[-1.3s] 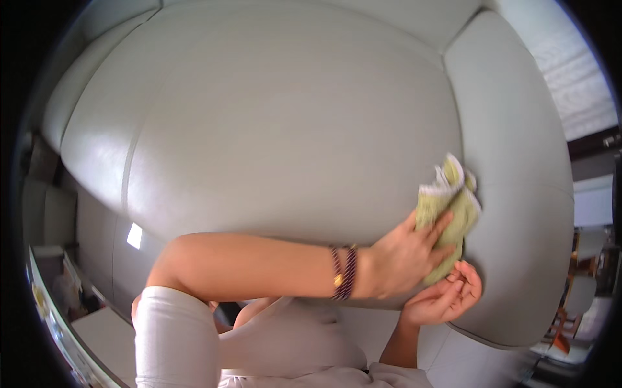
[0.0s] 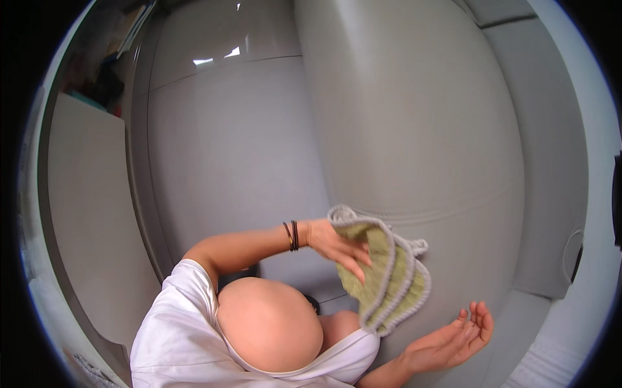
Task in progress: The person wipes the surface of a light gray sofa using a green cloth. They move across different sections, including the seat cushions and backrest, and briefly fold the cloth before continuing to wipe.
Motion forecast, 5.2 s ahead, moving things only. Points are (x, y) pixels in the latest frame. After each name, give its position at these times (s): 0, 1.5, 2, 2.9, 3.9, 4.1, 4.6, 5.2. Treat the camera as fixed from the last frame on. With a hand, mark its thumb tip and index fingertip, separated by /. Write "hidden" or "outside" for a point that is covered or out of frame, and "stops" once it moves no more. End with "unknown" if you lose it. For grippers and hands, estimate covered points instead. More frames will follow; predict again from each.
green cloth with white trim: (383, 270) hidden hidden hidden hidden (312, 75) (347, 51) (370, 70)
left hand: (349, 266)/(373, 273) outside outside/(323, 2) (307, 28)/(319, 35) (309, 35)/(320, 44) (329, 81)/(330, 75) (354, 72)/(359, 49) outside
right hand: (475, 330)/(489, 311) (453, 298)/(462, 289) (445, 286)/(455, 280) (435, 282)/(442, 277) (435, 281)/(444, 277) (435, 286)/(444, 277) (437, 282)/(446, 276) (435, 278)/(444, 273)

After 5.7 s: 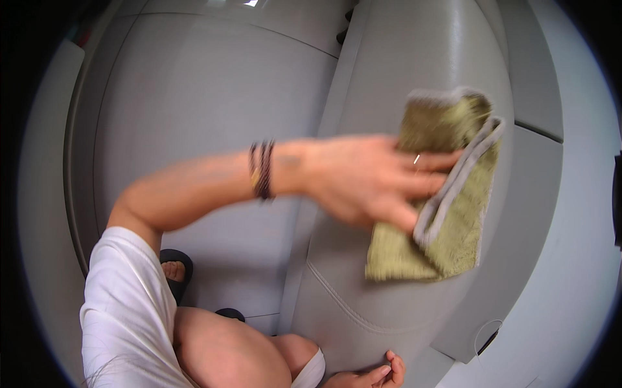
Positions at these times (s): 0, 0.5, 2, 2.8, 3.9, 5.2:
green cloth with white trim: (445, 194) hidden (443, 290) (378, 364) outside outside
left hand: (401, 206)/(430, 221) outside (418, 309)/(411, 267) (373, 361)/(398, 364) outside outside/(412, 379)
right hand: (387, 367)/(394, 361) (384, 367)/(394, 364) outside outside outside outside

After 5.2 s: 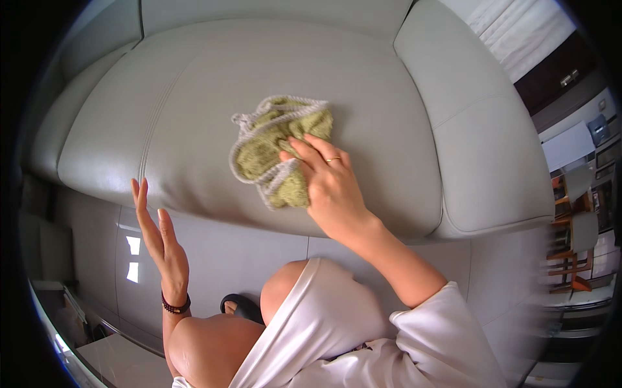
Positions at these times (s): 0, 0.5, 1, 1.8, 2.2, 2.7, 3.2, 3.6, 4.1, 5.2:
green cloth with white trim: (279, 147) (413, 123) (408, 183) (355, 252) (380, 262) (310, 243) (324, 244) (291, 237) (195, 243) (259, 243)
left hand: (160, 209)/(143, 179) (157, 210)/(145, 182) (147, 213)/(135, 183) (143, 219)/(138, 186) (140, 233)/(135, 201) (149, 228)/(143, 198) (159, 221)/(155, 203) (160, 224)/(163, 206) (150, 261)/(177, 235) (229, 228)/(253, 214)
right hand: (307, 174)/(292, 152) (421, 149)/(422, 133) (409, 212)/(413, 185) (346, 259)/(344, 247) (391, 263)/(386, 257) (327, 229)/(318, 226) (360, 232)/(346, 232) (330, 219)/(307, 219) (183, 231)/(174, 238) (188, 150)/(187, 139)

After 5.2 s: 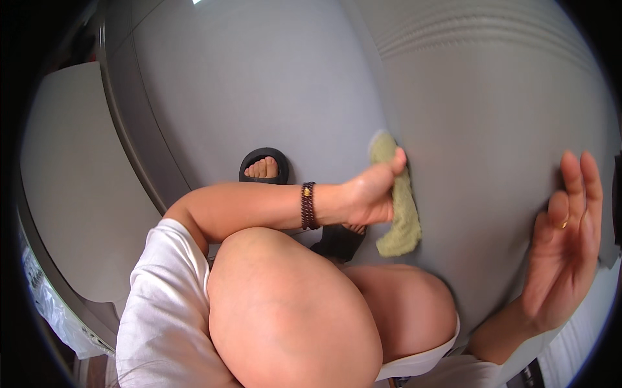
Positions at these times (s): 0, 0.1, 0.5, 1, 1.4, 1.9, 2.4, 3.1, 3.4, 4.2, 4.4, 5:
green cloth with white trim: (400, 202) (392, 148) (405, 21) (494, 116) outside hidden (565, 135) hidden (394, 46) outside outside outside
left hand: (406, 147)/(432, 173) (394, 98)/(427, 118) (446, 81)/(437, 42) (480, 112)/(505, 170) unknown
right hand: (586, 220)/(579, 155) (586, 245)/(585, 172) (570, 248)/(575, 196) (561, 255)/(567, 202) (559, 256)/(564, 198) (555, 255)/(554, 207) (604, 217)/(607, 192) unknown

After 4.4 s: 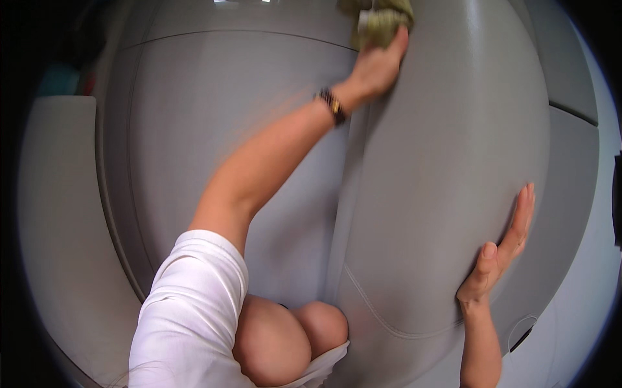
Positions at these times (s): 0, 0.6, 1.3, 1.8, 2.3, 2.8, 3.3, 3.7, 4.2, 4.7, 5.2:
green cloth with white trim: (379, 21) (303, 4) (345, 140) (308, 250) (478, 32) (478, 249) (496, 375) (460, 384) (450, 350) (412, 374) (390, 387)
left hand: (402, 31)/(401, 40) outside (362, 178)/(362, 159) (287, 233)/(308, 229) (469, 87)/(491, 64) (432, 301)/(456, 267) outside/(485, 369) outside (428, 362)/(450, 352) (420, 372)/(438, 355) (418, 372)/(437, 359)
right hand: (492, 242)/(526, 190) (495, 245)/(526, 192) (497, 240)/(530, 186) (500, 237)/(532, 186) (478, 228)/(542, 202) (562, 291)/(558, 231) outside/(481, 377) outside/(459, 376) (442, 354)/(445, 349) (394, 380)/(400, 378) outside

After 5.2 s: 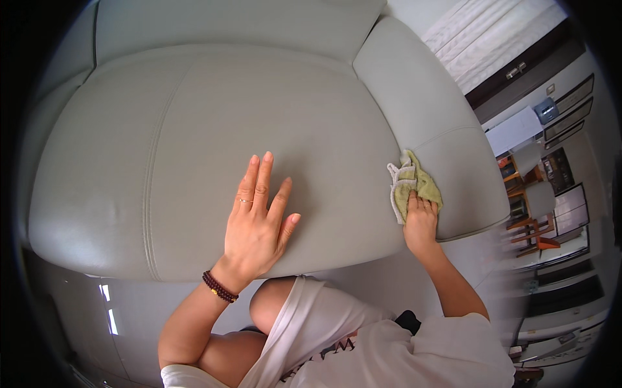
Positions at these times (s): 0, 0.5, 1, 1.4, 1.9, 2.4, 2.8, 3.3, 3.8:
green cloth with white trim: (413, 184) (409, 184) (410, 184) (409, 185) (408, 183) (387, 163) (416, 147) (331, 102) (327, 78)
left hand: (296, 213)/(285, 183) (292, 208)/(284, 180) (292, 209)/(284, 180) (291, 209)/(283, 181) (290, 209)/(280, 180) (291, 212)/(279, 184) (291, 214)/(278, 186) (289, 217)/(277, 184) (265, 222)/(241, 180)
right hand: (412, 210)/(415, 193) (407, 214)/(413, 190) (406, 212)/(414, 191) (407, 212)/(413, 190) (417, 192)/(417, 178) (435, 163)/(407, 148) (455, 148)/(439, 134) (298, 119)/(301, 114) (326, 91)/(322, 79)

